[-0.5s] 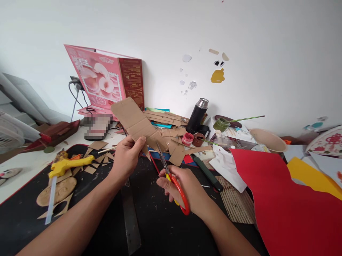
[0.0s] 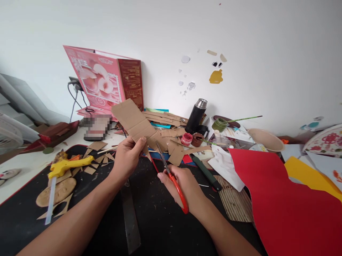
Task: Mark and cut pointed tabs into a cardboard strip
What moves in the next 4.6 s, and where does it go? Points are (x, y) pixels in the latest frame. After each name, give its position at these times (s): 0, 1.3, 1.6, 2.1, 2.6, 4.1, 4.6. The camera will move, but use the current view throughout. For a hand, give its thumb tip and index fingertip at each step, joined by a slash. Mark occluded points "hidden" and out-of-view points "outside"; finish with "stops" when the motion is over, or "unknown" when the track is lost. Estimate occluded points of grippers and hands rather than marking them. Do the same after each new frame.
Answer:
right hand: (157, 174)/(164, 181) (149, 196)/(159, 180) (149, 199)/(157, 178) (150, 183)/(158, 177) (152, 177)/(159, 179) (158, 172)/(163, 180) (159, 172)/(165, 181)

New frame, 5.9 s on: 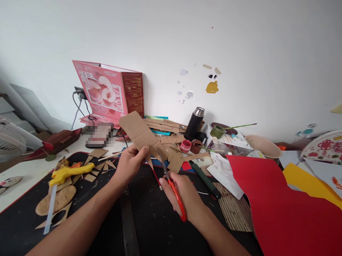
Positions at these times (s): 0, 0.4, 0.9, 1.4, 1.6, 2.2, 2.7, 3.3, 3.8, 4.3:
left hand: (152, 148)/(149, 153) (152, 148)/(148, 152) (152, 148)/(149, 152) (151, 147)/(147, 152) (152, 148)/(148, 151) (155, 150)/(149, 155) stops
right hand: (159, 180)/(166, 189) (159, 180)/(165, 189) (160, 180)/(163, 188) (149, 196)/(157, 187) (148, 208)/(154, 186) (150, 184)/(157, 187) (154, 182)/(159, 188) (155, 179)/(161, 190) stops

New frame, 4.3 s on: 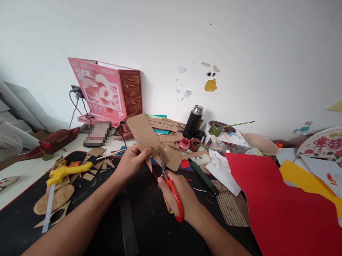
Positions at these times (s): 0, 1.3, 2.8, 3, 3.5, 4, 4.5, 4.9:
brown cardboard strip: (145, 137) (145, 138) (144, 135) (143, 135) (117, 130) (151, 144) (167, 149) (169, 148)
scissors with red and yellow handles: (168, 182) (168, 182) (166, 180) (166, 180) (164, 185) (180, 169) (184, 166) (181, 168)
left hand: (155, 149)/(152, 154) (156, 151)/(152, 153) (151, 147)/(147, 153) (149, 147)/(145, 153) (126, 134)/(119, 145) (154, 149)/(150, 155) (160, 158)/(157, 169) (163, 159)/(157, 169)
right hand: (155, 178)/(160, 187) (156, 179)/(159, 186) (151, 179)/(154, 183) (151, 179)/(153, 184) (145, 187)/(152, 188) (169, 160)/(168, 168) (172, 160)/(174, 164) (168, 161)/(170, 168)

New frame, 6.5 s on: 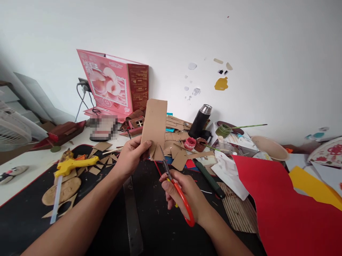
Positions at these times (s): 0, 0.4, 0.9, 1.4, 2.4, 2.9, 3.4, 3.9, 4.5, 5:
right hand: (158, 181)/(159, 184) (157, 182)/(159, 184) (157, 181)/(159, 183) (157, 182)/(159, 184) (158, 181)/(159, 184) (158, 181)/(159, 184) (158, 180)/(162, 184) (159, 179)/(164, 187) (160, 177)/(166, 187) (159, 178)/(163, 184)

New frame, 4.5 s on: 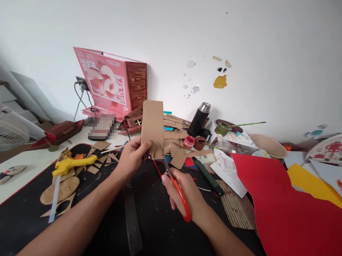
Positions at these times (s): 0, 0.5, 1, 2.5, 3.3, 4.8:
right hand: (158, 175)/(164, 185) (157, 176)/(161, 182) (151, 188)/(160, 181) (160, 175)/(167, 186) stops

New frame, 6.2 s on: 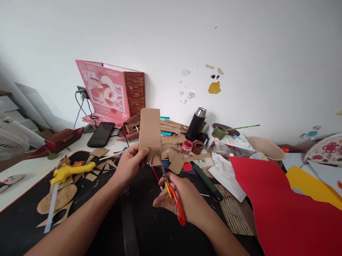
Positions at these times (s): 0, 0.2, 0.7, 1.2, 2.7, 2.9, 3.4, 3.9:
right hand: (146, 208)/(159, 188) (149, 201)/(157, 185) (147, 216)/(156, 181) (147, 218)/(156, 179) (154, 187)/(160, 187) (157, 183)/(162, 188) (161, 182)/(165, 190) (164, 181)/(164, 189)

